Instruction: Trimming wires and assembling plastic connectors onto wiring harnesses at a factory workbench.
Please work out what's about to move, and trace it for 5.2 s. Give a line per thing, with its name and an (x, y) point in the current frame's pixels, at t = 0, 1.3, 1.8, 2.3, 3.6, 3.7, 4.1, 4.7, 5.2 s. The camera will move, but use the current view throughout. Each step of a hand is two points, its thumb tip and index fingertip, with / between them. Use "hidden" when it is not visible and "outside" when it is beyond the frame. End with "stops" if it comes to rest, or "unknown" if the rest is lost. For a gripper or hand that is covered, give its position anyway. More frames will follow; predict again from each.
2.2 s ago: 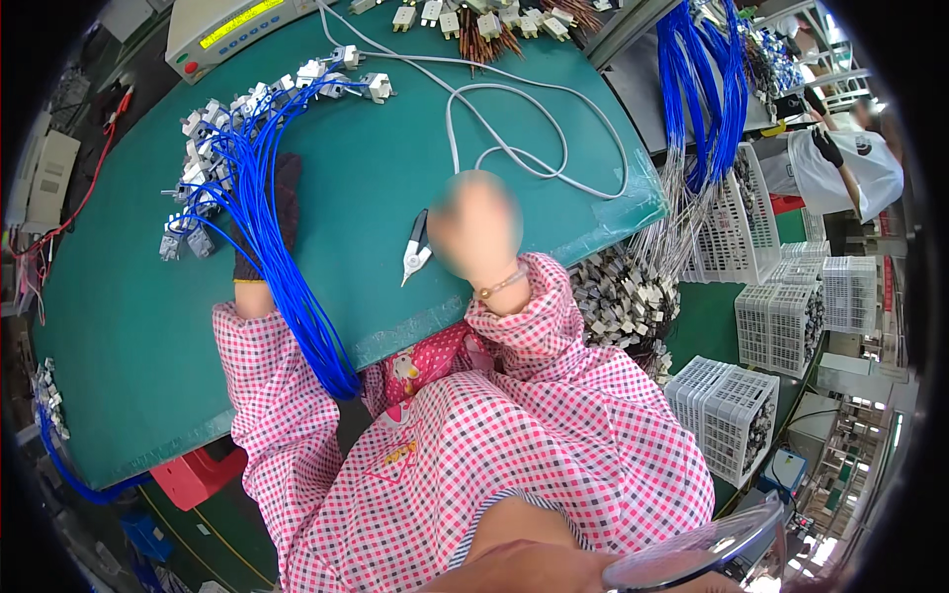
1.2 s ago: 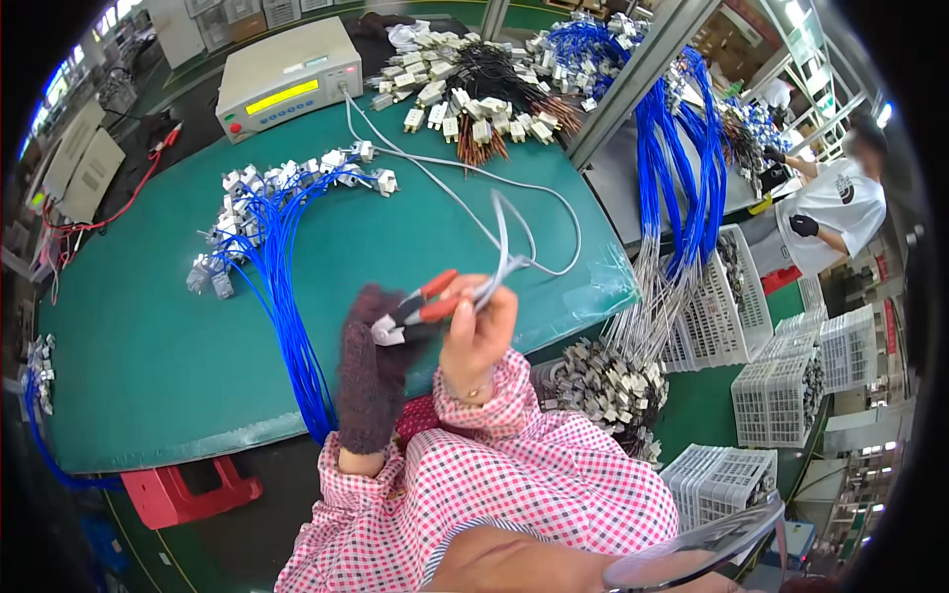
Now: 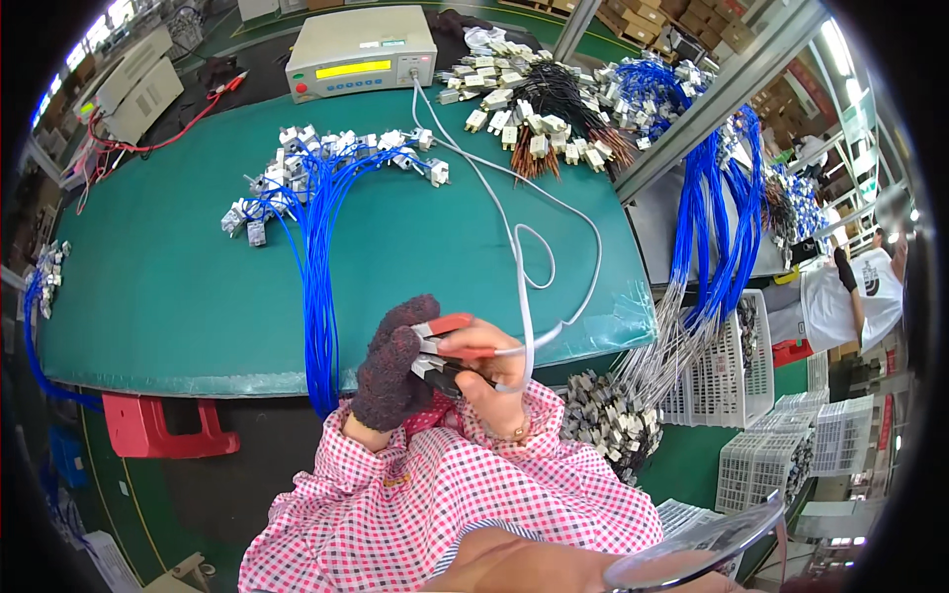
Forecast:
red and black test clips with grey leads: (442, 353) (360, 311) (343, 334) (447, 234) (461, 287) (465, 292) (718, 235) (639, 98) (561, 81)
bundle of blue wires with white plugs: (319, 215) (312, 222) (323, 201) (304, 181) (344, 217) (350, 221) (326, 214) (340, 212) (345, 210)
left hand: (400, 334)/(424, 308) (228, 232)/(286, 241) (279, 172)/(289, 164) (278, 240)/(275, 221) (254, 200)/(228, 203) (262, 202)/(237, 210) (239, 180)/(209, 165) (235, 225)/(229, 193) (264, 224)/(258, 215)
right hand: (449, 373)/(445, 349) (372, 267)/(350, 295) (335, 294)/(337, 315) (469, 209)/(438, 210) (453, 294)/(446, 273) (456, 300)/(450, 277) (717, 223)/(714, 214) (699, 107)/(638, 63) (576, 66)/(559, 49)

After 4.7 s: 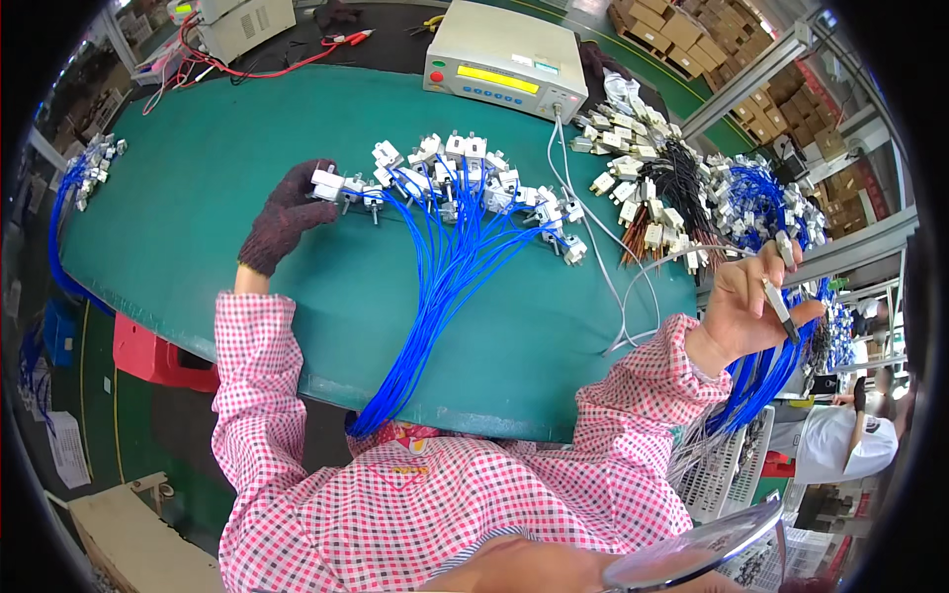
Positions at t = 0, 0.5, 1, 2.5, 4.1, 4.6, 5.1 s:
red and black test clips with grey leads: (781, 285) (727, 229) (739, 241) (374, 200) (323, 325) (383, 174) (348, 220)
white plug on blue wire: hidden hidden (306, 159) (310, 225) (299, 333) (297, 308) (297, 308)
white plug on blue wire: hidden hidden hidden (335, 182) (335, 182) (335, 187) (311, 240)
left hand: (332, 209)/(331, 168) (362, 216)/(356, 202) (392, 182)/(360, 156) (324, 246)/(314, 209) (310, 222)/(301, 231) (341, 205)/(325, 181) (327, 266)/(317, 230)
right hand: (818, 319)/(796, 254) (746, 222)/(739, 198) (751, 238)/(746, 214) (367, 193)/(358, 188) (314, 332)/(300, 330) (380, 169)/(371, 165) (347, 222)/(334, 219)

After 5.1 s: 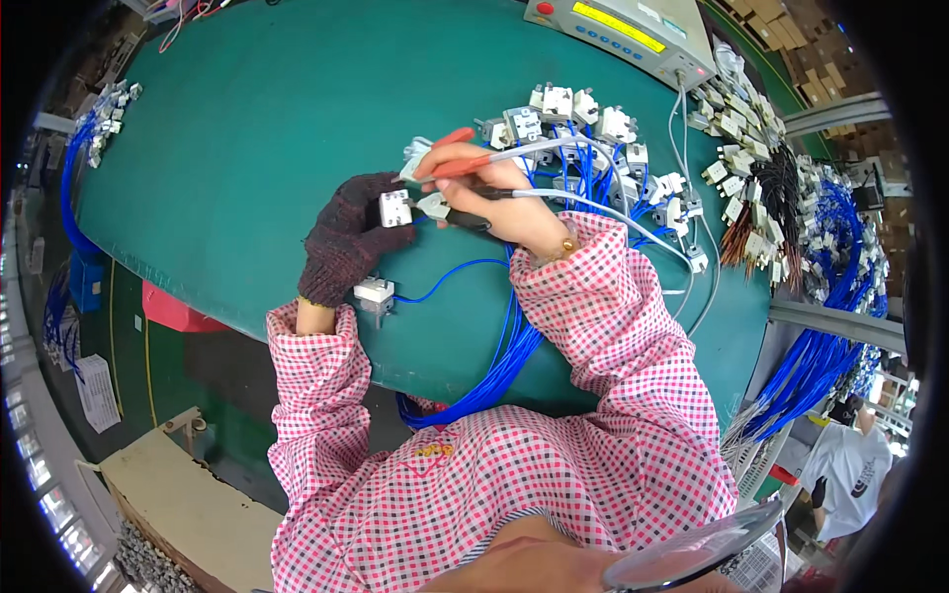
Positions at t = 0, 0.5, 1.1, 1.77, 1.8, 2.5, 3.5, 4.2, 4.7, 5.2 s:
red and black test clips with grey leads: (445, 185) (436, 200) (407, 279) (466, 197) (465, 198) (459, 201) (569, 114) (458, 181) (454, 206) (454, 206)
white plug on blue wire: (394, 209) (391, 207) (385, 246) (376, 319) stops
white plug on blue wire: (418, 151) (418, 151) (418, 151) (384, 202) (384, 201) (383, 210) (394, 290) stops
white plug on blue wire: hidden hidden hidden (520, 142) (520, 142) (520, 142) (520, 142) (413, 198) (401, 202) (408, 205)
left hand: (406, 230)/(393, 183) (412, 232)/(393, 185) (385, 176)/(397, 168) (395, 234)/(390, 167) (397, 236)/(392, 168) (406, 212)/(407, 188) (385, 185)/(352, 183) (421, 227)/(402, 185) (421, 236)/(402, 180) (420, 237)/(403, 185)
right hand: (443, 187)/(426, 183) (427, 206)/(414, 198) (398, 284)/(373, 271) (462, 191)/(445, 183) (460, 191)/(443, 184) (458, 191)/(429, 183) (576, 106)/(560, 82) (456, 171)/(441, 161) (445, 206)/(431, 194) (440, 209)/(428, 191)

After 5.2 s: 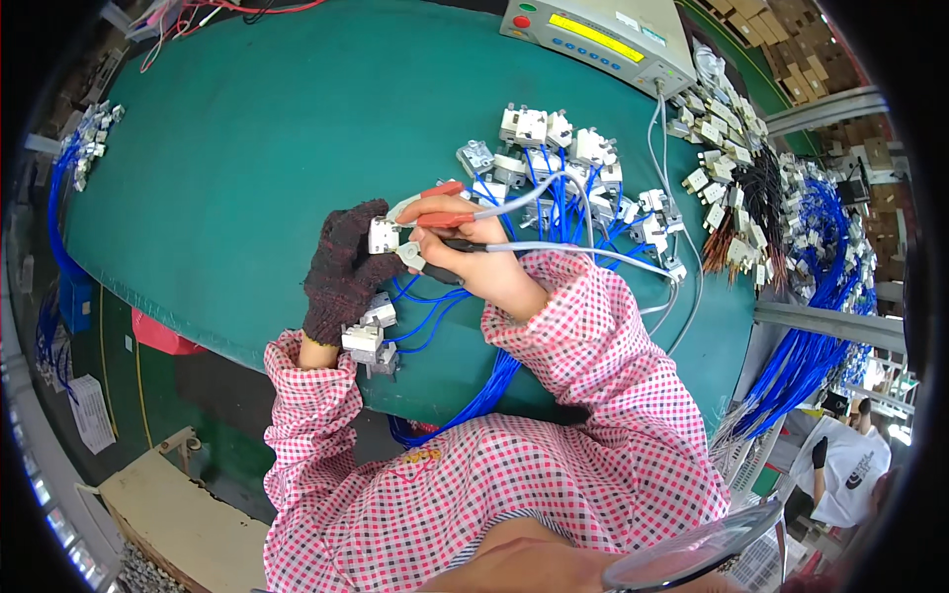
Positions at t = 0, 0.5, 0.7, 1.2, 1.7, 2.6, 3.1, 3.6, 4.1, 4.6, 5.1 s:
red and black test clips with grey leads: (430, 234) (568, 136) (536, 152) (452, 208) (445, 221) (441, 238) (441, 246) (467, 206) (438, 228) (444, 216) (564, 101)
white plug on blue wire: (384, 236) (351, 259) (339, 269) (307, 293) (307, 293) (307, 293) hidden hidden hidden hidden hidden
white plug on blue wire: (489, 193) (450, 192) (416, 198) (396, 225) (395, 236) (407, 254) (447, 283) (447, 283) (447, 283) (447, 283) hidden
white plug on blue wire: (474, 157) (474, 157) (474, 157) (474, 157) (474, 157) (474, 157) (474, 157) (409, 234) (392, 239) (416, 246) (345, 323)
left hand: (399, 262)/(380, 212) (465, 204)/(436, 171) (436, 222)/(419, 188) (417, 230)/(375, 163) (421, 245)/(370, 165) (433, 268)/(405, 182) (391, 273)/(369, 203) (397, 254)/(386, 206) (389, 271)/(380, 214) (407, 259)/(409, 211) (352, 269)/(353, 262)
right hand: (417, 237)/(403, 220) (599, 111)/(553, 98) (536, 139)/(515, 115) (450, 208)/(426, 189) (441, 220)/(417, 215) (434, 248)/(417, 240) (448, 249)/(426, 239) (467, 188)/(443, 182) (440, 218)/(415, 213) (443, 212)/(426, 214) (550, 101)/(546, 89)

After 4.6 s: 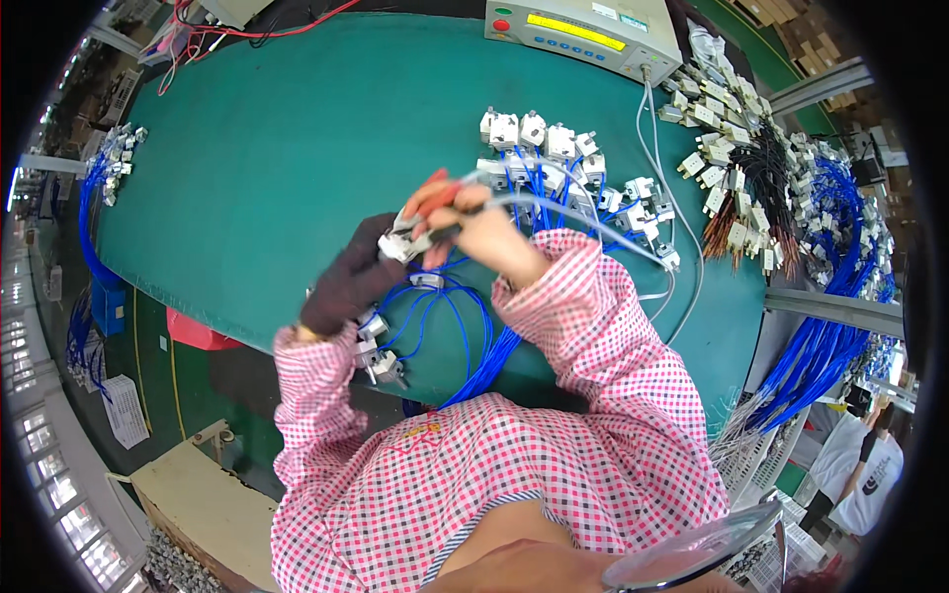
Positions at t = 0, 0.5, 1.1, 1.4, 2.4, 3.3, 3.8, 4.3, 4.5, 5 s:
red and black test clips with grey leads: (433, 216) (548, 100) (712, 175) (683, 164) (570, 271) (557, 322) (608, 308) (543, 341) (516, 334) (511, 319)
white plug on blue wire: (399, 245) (342, 310) hidden hidden hidden hidden hidden hidden hidden hidden
white plug on blue wire: hidden hidden (499, 134) (493, 136) (475, 252) (307, 292) stops
white plug on blue wire: hidden hidden (543, 137) (543, 137) (543, 137) (543, 137) (533, 118) (453, 310) (451, 319) (452, 296)
left hand: (402, 256)/(406, 213) (364, 267)/(365, 260) (522, 125)/(524, 108) (485, 157)/(495, 123) (488, 273)/(497, 212) (337, 301)/(351, 233) (527, 139)/(534, 108) (465, 351)/(462, 283) (453, 357)/(456, 289) (451, 340)/(453, 268)
right hand: (432, 213)/(417, 216) (534, 101)/(529, 90) (722, 178)/(714, 146) (688, 164)/(677, 134) (581, 255)/(544, 252) (563, 330)/(545, 315) (607, 311)/(597, 285) (550, 363)/(528, 339) (518, 353)/(497, 331) (508, 331)/(489, 325)

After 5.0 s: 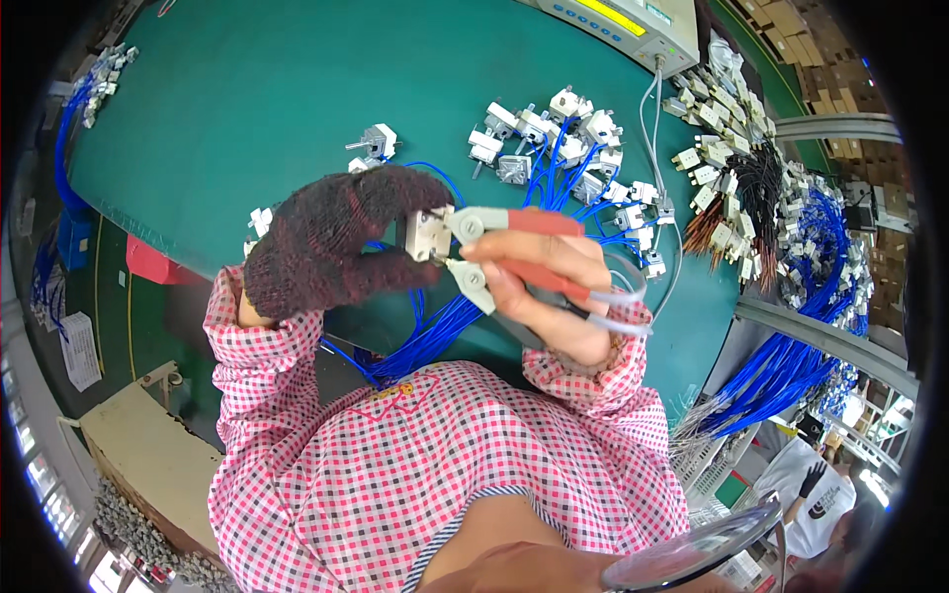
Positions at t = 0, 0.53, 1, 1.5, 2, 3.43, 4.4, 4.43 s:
red and black test clips with grey leads: (497, 259) (633, 270) (621, 285) (629, 276) (495, 264) (564, 287) (493, 281) (492, 281)
white plug on blue wire: (429, 234) (384, 197) (384, 197) hidden hidden hidden hidden hidden
white plug on blue wire: (483, 147) (483, 147) (496, 123) (407, 159) (429, 246) (428, 217) hidden hidden
white plug on blue wire: hidden hidden (504, 119) (504, 119) (504, 119) (481, 100) (432, 254) (430, 254)
left hand: (423, 278)/(438, 199) (215, 336)/(215, 323) (512, 141)/(508, 92) (439, 189)/(443, 130) (426, 261)/(452, 210) (492, 123)/(473, 90) (421, 259)/(446, 223) (420, 258)/(444, 222)
right hand: (491, 274)/(473, 261) (642, 259)/(635, 241) (627, 278)/(626, 260) (631, 273)/(626, 253) (492, 281)/(474, 258) (560, 294)/(553, 277) (477, 296)/(467, 267) (475, 293)/(466, 268)

